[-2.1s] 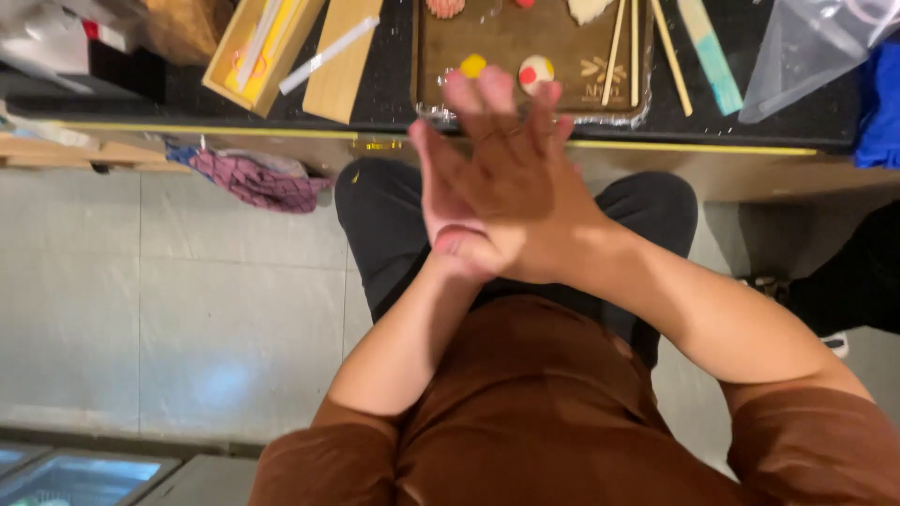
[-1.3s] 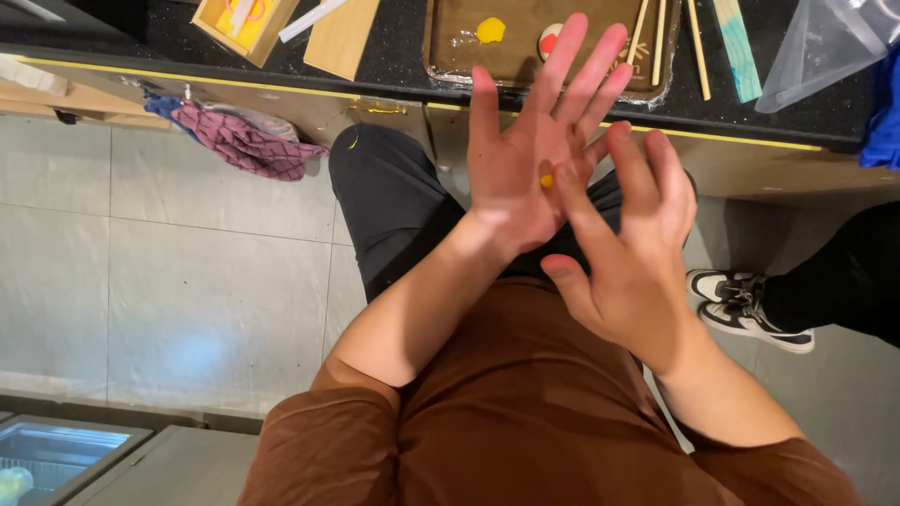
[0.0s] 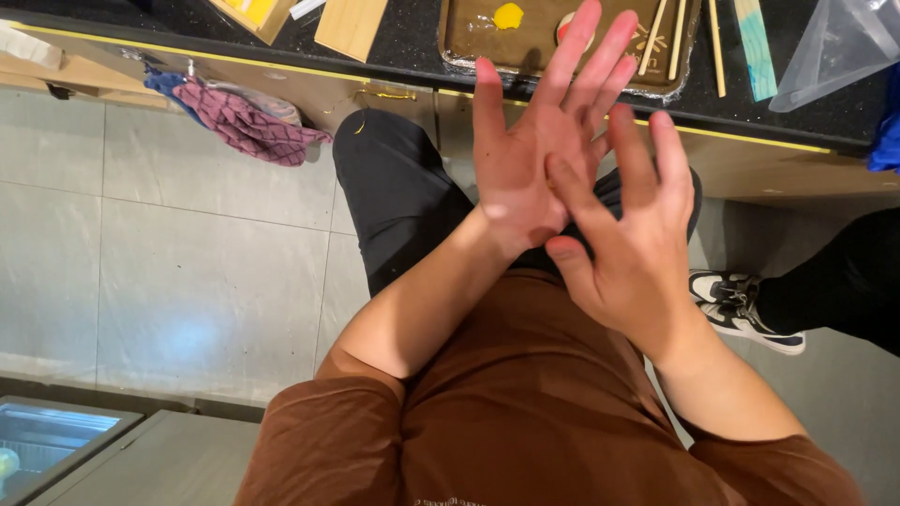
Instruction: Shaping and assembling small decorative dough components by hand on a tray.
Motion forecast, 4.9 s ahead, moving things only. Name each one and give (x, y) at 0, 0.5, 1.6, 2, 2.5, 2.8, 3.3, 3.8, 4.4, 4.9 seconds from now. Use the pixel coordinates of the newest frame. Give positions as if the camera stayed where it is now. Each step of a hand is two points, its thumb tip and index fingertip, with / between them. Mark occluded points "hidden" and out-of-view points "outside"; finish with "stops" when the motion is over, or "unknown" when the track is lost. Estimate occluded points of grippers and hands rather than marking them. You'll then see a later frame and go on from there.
small yellow dough piece: hidden hidden (554, 184) (559, 180) (563, 188) (579, 182) (620, 154) (636, 142) (640, 138) (637, 149)
left hand: (482, 64)/(594, 7) (474, 74)/(585, 15) (462, 67)/(567, 4) (472, 70)/(582, 13) (473, 68)/(585, 13) (490, 65)/(607, 14) (547, 84)/(611, 65) (547, 105)/(557, 82) (630, 137)/(640, 118) (626, 149)/(635, 137)
right hand: (558, 242)/(558, 161) (535, 249)/(540, 169) (552, 252)/(546, 190) (546, 249)/(544, 184) (565, 260)/(557, 198) (597, 225)/(582, 180) (624, 175)/(626, 141) (640, 161)/(636, 120) (626, 148)/(645, 134) (645, 147)/(653, 142)

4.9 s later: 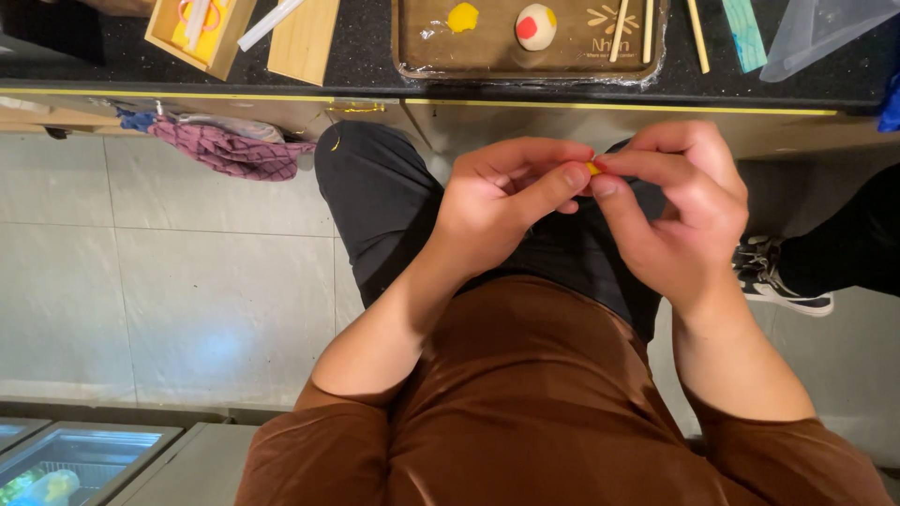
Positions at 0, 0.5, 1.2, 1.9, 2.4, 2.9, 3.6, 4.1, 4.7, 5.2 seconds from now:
small yellow dough piece: (592, 169) (537, 213) (524, 213) (530, 231) (536, 235) (531, 242) (529, 232) (564, 165) (645, 110) (682, 91)
cream dough ball with red and yellow spots: (534, 27) (534, 27) (534, 27) (534, 27) (534, 27) (534, 27) (534, 27) (534, 27) (539, 23) (573, 42)
left hand: (579, 172)/(590, 156) (488, 104)/(583, 82) (414, 116)/(515, 37) (400, 119)/(544, 35) (427, 112)/(559, 41) (435, 112)/(580, 48) (449, 101)/(583, 56) (477, 98)/(522, 72) (547, 45)/(522, 11) (574, 66)/(565, 1)
right hand: (602, 164)/(608, 161) (552, 208)/(545, 204) (526, 294)/(533, 188) (561, 306)/(538, 211) (588, 306)/(563, 202) (566, 310)/(530, 218) (546, 238)/(522, 220) (566, 170)/(560, 157) (657, 108)/(647, 90) (703, 86)/(686, 76)

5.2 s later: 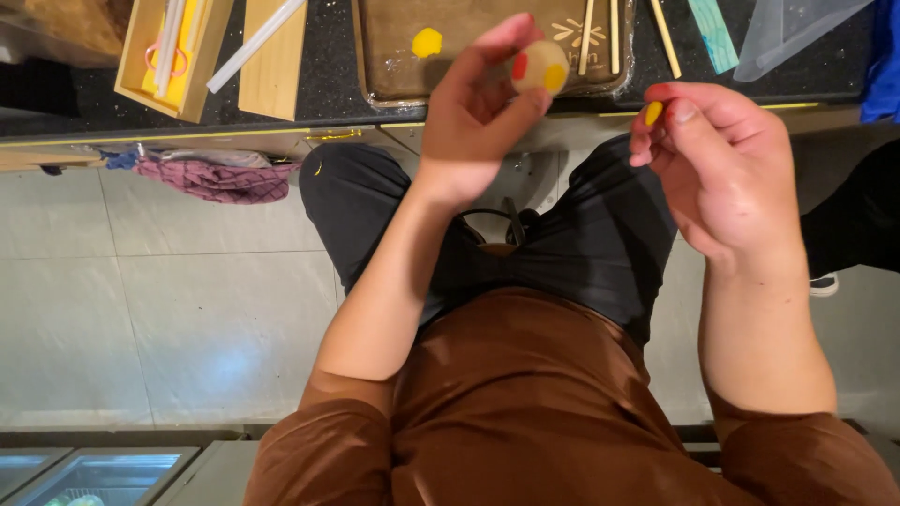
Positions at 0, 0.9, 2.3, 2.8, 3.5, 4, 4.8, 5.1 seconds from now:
small yellow dough piece: (652, 112) (635, 214) (595, 261) (591, 270) (591, 273) (584, 272) (586, 286) (590, 291)
cream dough ball with red and yellow spots: (539, 69) (580, 223) (552, 253) (552, 256) (553, 258) (548, 261) (553, 273) (557, 273)
left hand: (542, 92)/(528, 27) (578, 257)/(573, 163) (585, 290)/(556, 174) (580, 296)/(561, 181) (567, 293)/(558, 187) (571, 285)/(563, 189) (576, 300)/(574, 198) (577, 306)/(578, 199)
right hand: (673, 106)/(655, 96) (639, 216)/(650, 195) (604, 264)/(612, 229) (602, 257)/(611, 247) (609, 261)/(609, 252) (603, 265)/(599, 240) (614, 272)/(606, 255) (605, 271)/(597, 270)

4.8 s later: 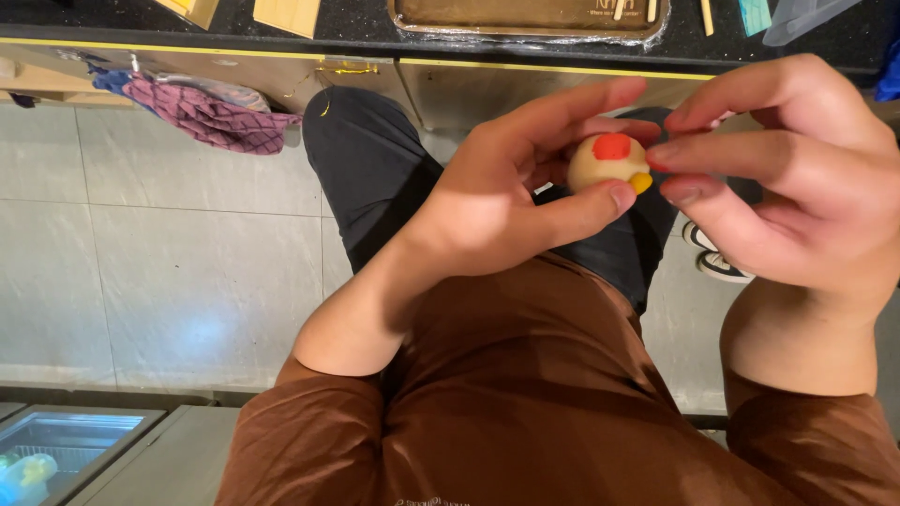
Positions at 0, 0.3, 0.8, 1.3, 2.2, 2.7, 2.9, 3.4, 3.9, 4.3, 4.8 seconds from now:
small yellow dough piece: (640, 183) (642, 190) (641, 179) (633, 185) (628, 175) (617, 124) (612, 118) (604, 101) (585, 45) (548, 6) outside
cream dough ball with red and yellow spots: (607, 166) (611, 168) (613, 163) (604, 164) (600, 157) (586, 107) (583, 94) (574, 87) (558, 46) (522, 12) outside
left hand: (628, 196)/(638, 87) (628, 204)/(640, 90) (614, 196)/(635, 93) (622, 204)/(635, 94) (620, 194)/(630, 85) (611, 152)/(611, 32) (606, 136)/(608, 22) (598, 126)/(597, 20) (555, 75)/outside (512, 32)/outside (454, 50)/(441, 8)
right hand: (672, 167)/(664, 151) (661, 168)/(653, 167) (668, 171)/(664, 144) (651, 168)/(640, 167) (650, 167)/(645, 163) (649, 104)/(665, 87) (617, 106)/(645, 89) (632, 80)/(641, 72) (549, 80)/outside (520, 45)/outside outside

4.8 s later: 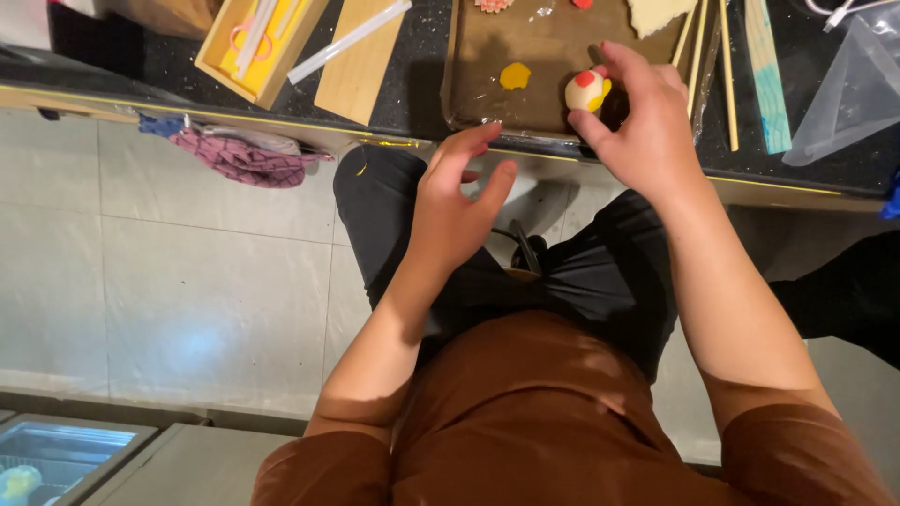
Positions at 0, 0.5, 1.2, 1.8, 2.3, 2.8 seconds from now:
red dough lump: (582, 3) (582, 3) outside (634, 23) (615, 11) outside
small red dough piece: hidden hidden hidden outside (747, 85) (711, 113)
left hand: (508, 170)/(499, 130) (564, 53)/(572, 18) (597, 5)/outside (618, 28)/(624, 13) outside/(583, 4) (602, 26)/outside
right hand: (574, 116)/(603, 47) (612, 91)/(637, 41) (684, 17)/outside outside (760, 79)/(726, 67) (726, 99)/(702, 124)

